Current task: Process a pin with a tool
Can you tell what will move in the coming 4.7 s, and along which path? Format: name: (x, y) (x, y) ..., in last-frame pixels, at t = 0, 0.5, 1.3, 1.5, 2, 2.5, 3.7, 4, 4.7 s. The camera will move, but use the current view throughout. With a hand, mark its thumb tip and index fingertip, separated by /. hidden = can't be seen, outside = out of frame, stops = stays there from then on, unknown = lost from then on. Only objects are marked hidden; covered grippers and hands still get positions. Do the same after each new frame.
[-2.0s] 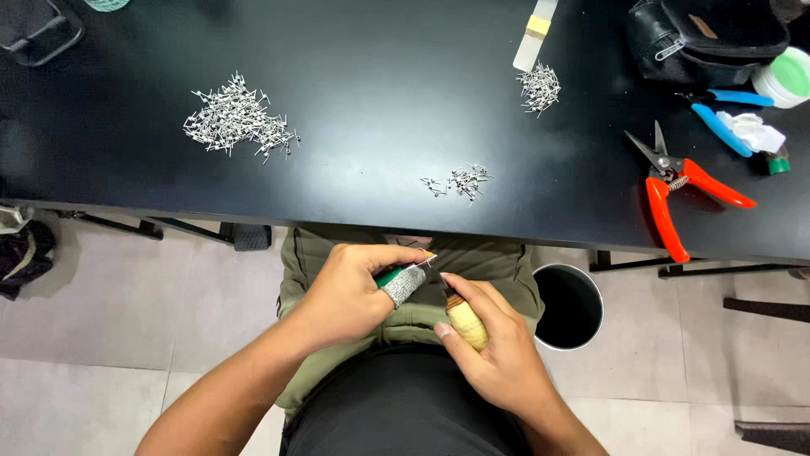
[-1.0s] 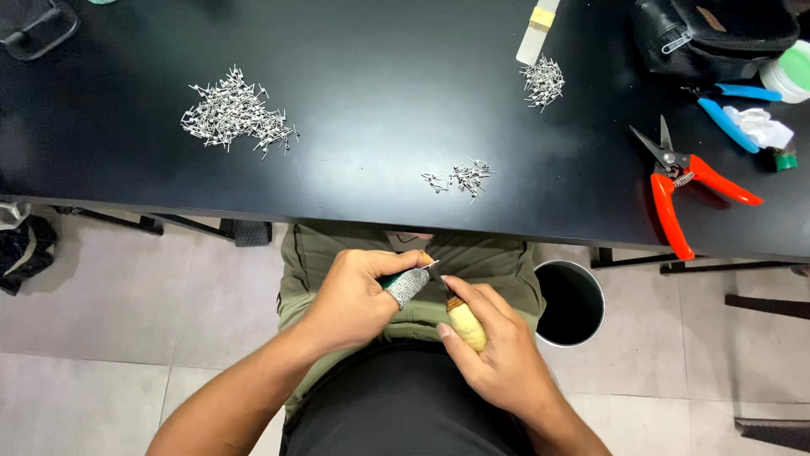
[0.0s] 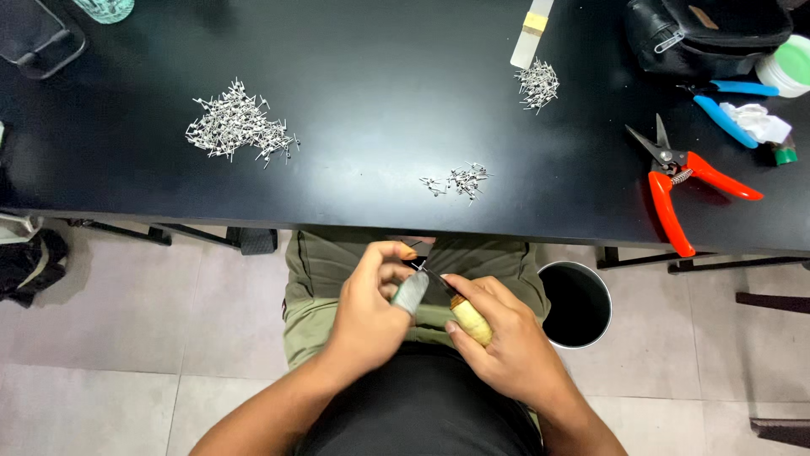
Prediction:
blade tool with yellow wrapped handle: (466, 314) (467, 313) (491, 348) (489, 349) (572, 220) (495, 160) (527, 253) (518, 272) (473, 308)
green-handled pin holder: (411, 265) hidden hidden hidden (347, 260) (249, 157) (434, 283) (424, 280) (402, 274)
small silver pin: (420, 267) (423, 256) (409, 371) (409, 366) hidden hidden hidden hidden hidden
small silver pin: hidden hidden hidden hidden hidden hidden (468, 268) (463, 270) (441, 252)
left hand: (423, 280)/(411, 258) (420, 272)/(424, 261) (400, 377)/(393, 383) (396, 370)/(398, 378) (343, 259)/(357, 218) (273, 142)/(262, 116) (431, 294)/(464, 260) (457, 285)/(470, 265) (437, 271)/(447, 250)
right hand: (450, 326)/(445, 280) (457, 317)/(451, 272) (485, 344)/(453, 348) (477, 353)/(454, 346) (533, 223)/(563, 178) (489, 180)/(485, 156) (477, 268)/(497, 242) (469, 270)/(492, 257) (453, 316)/(456, 267)

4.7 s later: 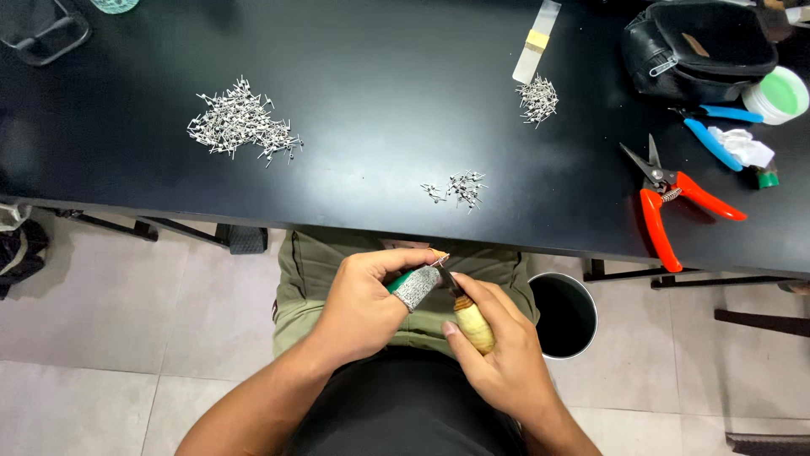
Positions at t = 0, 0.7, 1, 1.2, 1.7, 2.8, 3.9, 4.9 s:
blade tool with yellow wrapped handle: (470, 317) (467, 317) (464, 314) (463, 315) (466, 318) (494, 159) (503, 131) (472, 307)
green-handled pin holder: (401, 281) hidden hidden hidden (396, 274) (263, 166) (399, 260) (393, 272)
small silver pin: (440, 261) (438, 257) (438, 255) (437, 255) (441, 262) (292, 144) hidden hidden
left hand: (436, 279)/(446, 259) (381, 290)/(428, 255) (427, 267)/(438, 255) (432, 263)/(441, 256) (414, 278)/(442, 261) (272, 167)/(281, 122) (426, 255)/(440, 239) (422, 272)/(436, 245)
right hand: (449, 325)/(454, 276) (449, 324)/(453, 276) (447, 320)/(451, 275) (446, 320)/(450, 275) (447, 330)/(450, 280) (485, 179)/(481, 154) (468, 158)/(480, 125) (450, 318)/(458, 263)

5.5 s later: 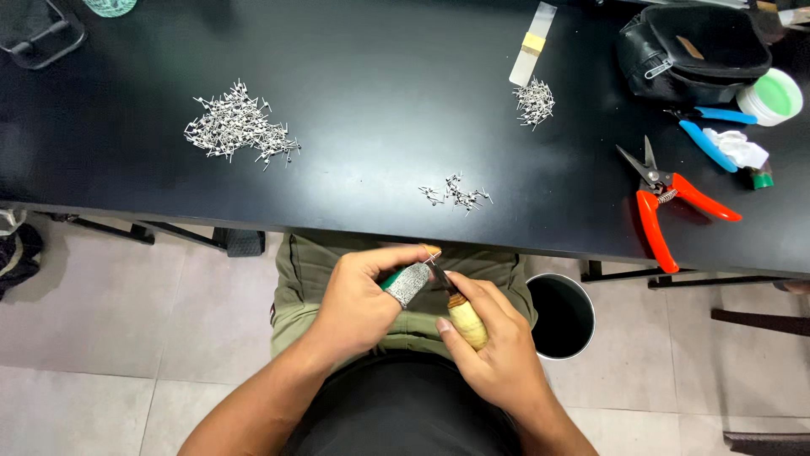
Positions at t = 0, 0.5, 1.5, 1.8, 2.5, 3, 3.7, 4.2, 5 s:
blade tool with yellow wrapped handle: (463, 314) (461, 313) (464, 319) (461, 318) (469, 320) (469, 322) (494, 311) (478, 352) (507, 186)
green-handled pin holder: (392, 279) (383, 273) (391, 271) (394, 279) (403, 295) (410, 306) hidden hidden (251, 166)
small silver pin: (430, 258) (429, 257) (433, 257) (435, 264) (434, 261) (427, 265) (417, 311) (406, 361) hidden
left hand: (430, 277)/(439, 252) (427, 269)/(435, 276) (407, 275)/(432, 255) (406, 287)/(434, 262) (389, 295)/(427, 268) (425, 270)/(430, 273) (413, 348)/(416, 327) (399, 371)/(398, 371) (271, 148)/(254, 130)
right hand: (444, 321)/(447, 275) (444, 316)/(448, 271) (445, 329)/(446, 283) (444, 329)/(446, 284) (448, 330)/(448, 284) (452, 331)/(448, 284) (488, 324)/(473, 305) (465, 356)/(447, 344) (496, 207)/(499, 180)

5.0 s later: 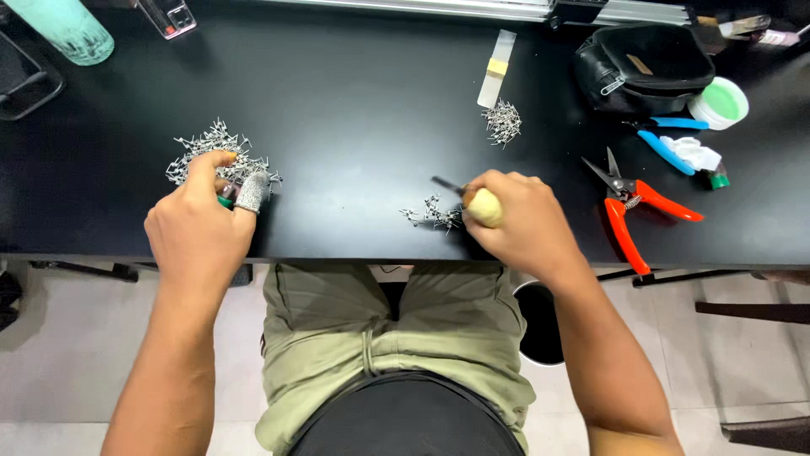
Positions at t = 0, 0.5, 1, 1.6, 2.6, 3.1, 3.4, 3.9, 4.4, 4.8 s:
blade tool with yellow wrapped handle: (477, 203) (466, 184) (497, 276) (449, 331) (445, 333) (443, 333) (445, 337) (444, 335) (440, 336) (460, 337)
green-handled pin holder: (228, 200) (327, 242) (407, 313) (377, 298) hidden hidden (371, 293) (372, 294) (372, 295) (365, 287)
small silver pin: hidden hidden (445, 292) (414, 272) (414, 277) (416, 277) (412, 276) (416, 279) (414, 280) (407, 271)
left hand: (247, 181)/(229, 166) (350, 238)/(352, 202) (416, 313)/(439, 290) (410, 296)/(418, 271) (376, 309)/(408, 276) (406, 293)/(420, 278) (377, 301)/(411, 275) (385, 302)/(411, 277) (382, 303)/(412, 280) (377, 292)/(403, 271)
right hand: (469, 223)/(469, 197) (444, 202)/(446, 174) (450, 289)/(464, 269) (427, 342)/(434, 293) (429, 341)/(430, 293) (429, 342)/(430, 296) (427, 348)/(427, 301) (429, 345)/(432, 299) (424, 348)/(423, 302) (439, 345)/(436, 299)

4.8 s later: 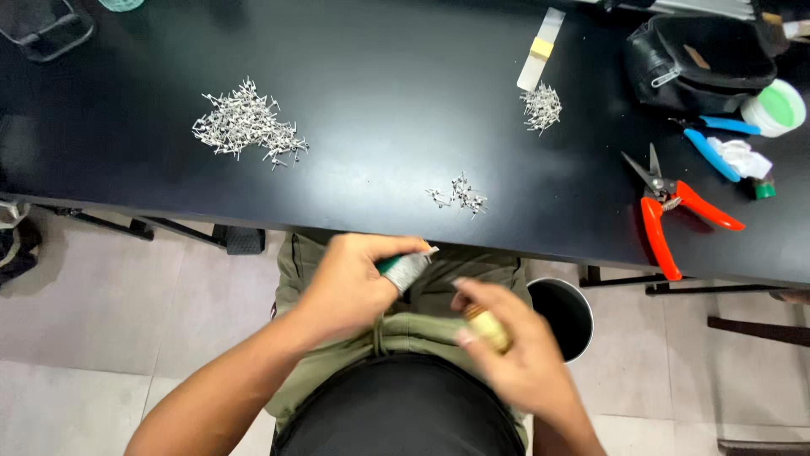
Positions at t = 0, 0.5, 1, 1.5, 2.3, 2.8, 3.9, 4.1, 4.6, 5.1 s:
blade tool with yellow wrapped handle: (482, 323) (496, 193) (503, 182) (580, 185) (525, 288) (552, 264) (486, 317) (483, 315) (482, 317) (475, 317)
green-handled pin holder: (389, 263) (272, 178) (388, 250) (420, 271) (433, 298) (439, 282) (414, 273) (415, 276) (408, 276) (401, 275)
small silver pin: (433, 251) (306, 150) hidden hidden hidden hidden hidden hidden hidden hidden
small silver pin: hidden hidden hidden hidden (474, 281) (489, 264) (454, 252) (458, 256) (456, 255) (449, 256)
left hand: (401, 270)/(429, 251) (293, 173)/(294, 133) (417, 246)/(428, 221) (452, 268)/(465, 244) (440, 303)/(472, 277) (447, 292)/(479, 262) (449, 275)/(459, 250) (448, 276)/(461, 253) (439, 270)/(456, 261) (437, 269)/(453, 262)
right hand: (459, 329)/(460, 282) (489, 212)/(487, 189) (492, 203)/(491, 178) (523, 202)/(544, 172) (480, 285)/(499, 269) (499, 267)/(520, 247) (463, 324)/(471, 276) (462, 323)/(469, 275) (466, 323)/(471, 276) (458, 323)/(463, 277)

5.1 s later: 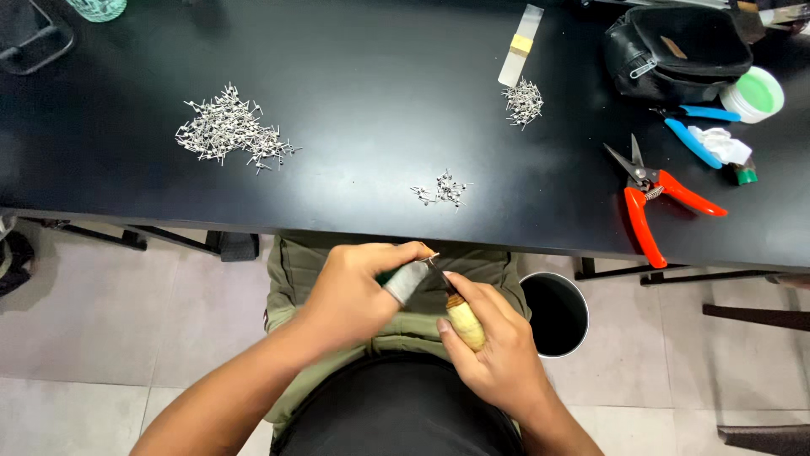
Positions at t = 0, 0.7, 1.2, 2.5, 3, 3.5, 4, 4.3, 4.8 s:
blade tool with yellow wrapped handle: (461, 315) (456, 318) (495, 305) (521, 169) (518, 272) (469, 302) (457, 311) stops
green-handled pin holder: (386, 276) (386, 272) (378, 262) (389, 262) (424, 292) (390, 270) (389, 277) hidden hidden
small silver pin: hidden hidden hidden hidden (464, 280) (430, 249) (427, 256) stops
left hand: (421, 270)/(437, 262) (405, 277)/(432, 258) (374, 278)/(419, 251) (422, 256)/(434, 237) (425, 304)/(460, 276) (424, 269)/(435, 247) (422, 274)/(431, 254) (389, 277)/(423, 246) (388, 276)/(419, 250)
right hand: (445, 322)/(448, 276) (439, 330)/(441, 282) (467, 307)/(471, 261) (480, 187)/(495, 157) (469, 278)/(486, 259) (448, 307)/(463, 252) (438, 318)/(441, 272) stops

